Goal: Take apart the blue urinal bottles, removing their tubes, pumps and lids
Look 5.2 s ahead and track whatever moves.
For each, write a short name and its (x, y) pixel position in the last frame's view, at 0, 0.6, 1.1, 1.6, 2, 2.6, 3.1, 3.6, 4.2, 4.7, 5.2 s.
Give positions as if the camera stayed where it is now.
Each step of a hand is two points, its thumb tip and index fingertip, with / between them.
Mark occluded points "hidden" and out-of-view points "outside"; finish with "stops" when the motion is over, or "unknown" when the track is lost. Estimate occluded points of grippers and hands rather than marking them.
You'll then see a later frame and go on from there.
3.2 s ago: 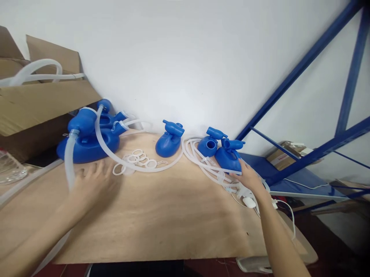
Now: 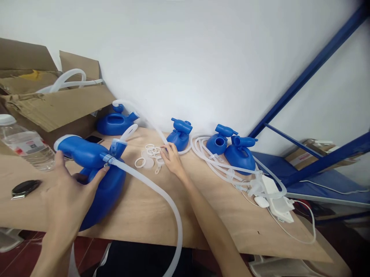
blue urinal bottle: (105, 189) (154, 202) (196, 214) (188, 185) (201, 187) stops
blue pump attachment: (82, 152) (128, 192) (168, 226) (181, 192) (196, 202) (174, 219) (173, 180) (166, 170) (174, 177) (170, 202) (205, 186)
translucent tube with cap: (173, 208) (147, 207) (115, 205) (117, 196) (126, 189) stops
translucent round lid: (60, 142) (106, 186) (141, 221) (165, 178) (180, 186) (152, 188) (147, 188) (142, 188) (143, 164) (151, 176) (151, 176)
white plastic ring: (61, 142) (108, 186) (148, 223) (168, 180) (185, 189) (164, 213) (165, 166) (157, 158) (162, 166) (154, 196) (154, 187)
white plastic ring: hidden hidden (161, 181) (165, 167) stops
translucent tube with cap: (156, 131) (159, 129) (148, 137) stops
right hand: (161, 152)/(159, 147) (165, 144)/(157, 144) (150, 162)/(146, 160) (187, 211)/(183, 174) (198, 221)/(198, 185) (171, 234)/(174, 195) (163, 197)/(170, 165) (158, 185)/(160, 161) (164, 195)/(169, 164) (169, 225)/(160, 186) (198, 201)/(197, 173)

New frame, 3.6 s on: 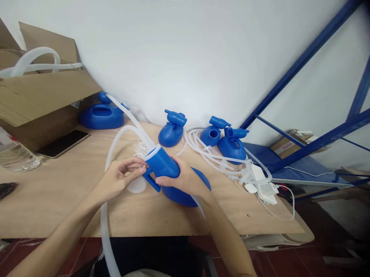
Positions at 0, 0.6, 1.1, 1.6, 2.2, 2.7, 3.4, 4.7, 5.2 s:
blue urinal bottle: (186, 192) (186, 192) (186, 192) (186, 192) (186, 192) (188, 176) (188, 180) (186, 180) (185, 182)
blue pump attachment: (162, 165) (170, 171) (168, 196) (201, 178) (197, 187) (199, 156) (195, 155) stops
translucent tube with cap: (105, 227) (105, 227) (105, 227) (105, 227) (105, 227) (115, 206) (118, 176) (114, 210) (92, 217)
translucent round lid: (136, 185) (136, 159) (145, 171) stops
white plastic ring: (152, 152) (158, 161) (153, 191) (150, 182) (138, 151) stops
left hand: (150, 169)/(148, 168) (143, 146)/(142, 148) (155, 208)/(158, 213) (138, 187)/(140, 189) (147, 175)/(141, 179) (172, 162)/(170, 164) (164, 147)/(167, 146) (161, 157)/(159, 151) (152, 151)/(149, 145)
right hand: (154, 182)/(155, 156) (161, 191)/(164, 159) (167, 219)/(156, 182) (195, 194)/(193, 166) (194, 205)/(190, 173) (194, 157)/(199, 147) (186, 177)/(181, 166) (190, 176)/(183, 169) (191, 178)/(182, 169)

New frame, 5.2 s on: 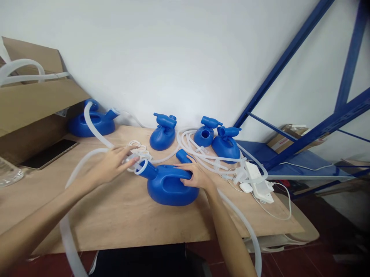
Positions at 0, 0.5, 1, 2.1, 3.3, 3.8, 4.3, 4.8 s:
blue pump attachment: (183, 157) (183, 157) (183, 157) (190, 158) (149, 138) (142, 135) (146, 137) (145, 145)
translucent tube with cap: (65, 231) (38, 199) (38, 199) (72, 223) (102, 199) (97, 190) (100, 192) (96, 193)
white plastic ring: (141, 166) (144, 165) (137, 167) (117, 164) stops
left hand: (137, 156)/(136, 150) (136, 170)/(136, 170) (141, 174)/(126, 175) unknown
right hand: (181, 181)/(172, 173) (180, 181)/(172, 172) (180, 184)/(172, 171) (198, 176)/(197, 163) (170, 152)/(174, 142) (162, 142)/(161, 132) (163, 142)/(158, 126) (158, 153)/(160, 138)

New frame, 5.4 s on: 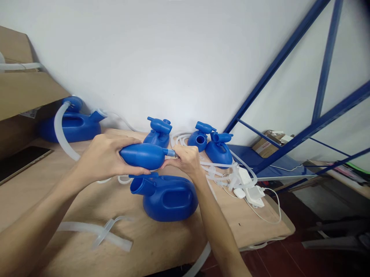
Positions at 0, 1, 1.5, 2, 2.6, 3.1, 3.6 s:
blue urinal bottle: (170, 199) (170, 199) (180, 205) (171, 206) (165, 204) (128, 132) (133, 134)
blue pump attachment: (143, 156) (176, 188) (180, 177) (174, 174) (166, 170) (131, 109) (131, 114)
translucent tube with cap: (81, 227) (62, 216) (48, 223) (44, 228) (37, 236) (73, 218) (63, 221)
left hand: (151, 166)/(141, 144) (177, 202)/(179, 194) (176, 191)/(180, 179) (170, 199)/(165, 172) (162, 214)/(157, 194) (139, 131)/(126, 123) (132, 132)/(129, 127)
right hand: (156, 163)/(174, 159) (178, 175)/(178, 176) (187, 183)/(185, 182) (181, 203)/(196, 192) (186, 188)/(186, 187) (188, 181)/(180, 176) (202, 183)/(198, 168)

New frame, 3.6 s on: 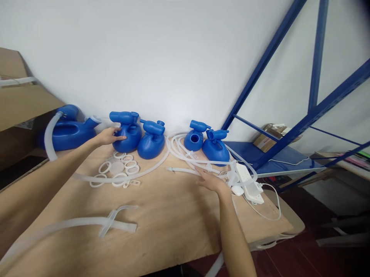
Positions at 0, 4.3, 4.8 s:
translucent tube with cap: (58, 226) (199, 165) (199, 165)
left hand: (125, 135)/(123, 131) (99, 124)/(100, 126) (61, 124)/(55, 119)
right hand: (198, 182)/(194, 168) (203, 184)/(195, 179) (187, 239)/(181, 221)

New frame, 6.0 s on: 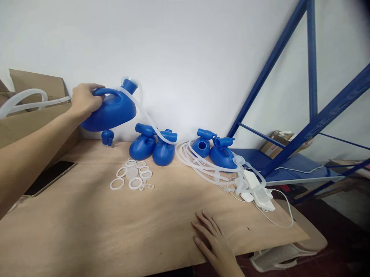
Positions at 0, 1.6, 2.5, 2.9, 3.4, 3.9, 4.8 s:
blue urinal bottle: (110, 111) (115, 155) (154, 224) (151, 222) (143, 221) (137, 220) (137, 220)
translucent tube with cap: (153, 125) (175, 232) outside outside outside (42, 276) outside
left hand: (105, 95)/(102, 87) (117, 132)/(116, 121) (156, 206)/(160, 193) (150, 206)/(157, 192) (141, 203)/(147, 191) (134, 205)/(142, 191) (133, 205)/(140, 191)
right hand: (195, 238)/(190, 224) (197, 227)/(209, 189) (173, 198)/(176, 196) (171, 194)/(166, 196) (179, 206)/(175, 180) (178, 187)/(168, 185) (180, 189)/(165, 187)

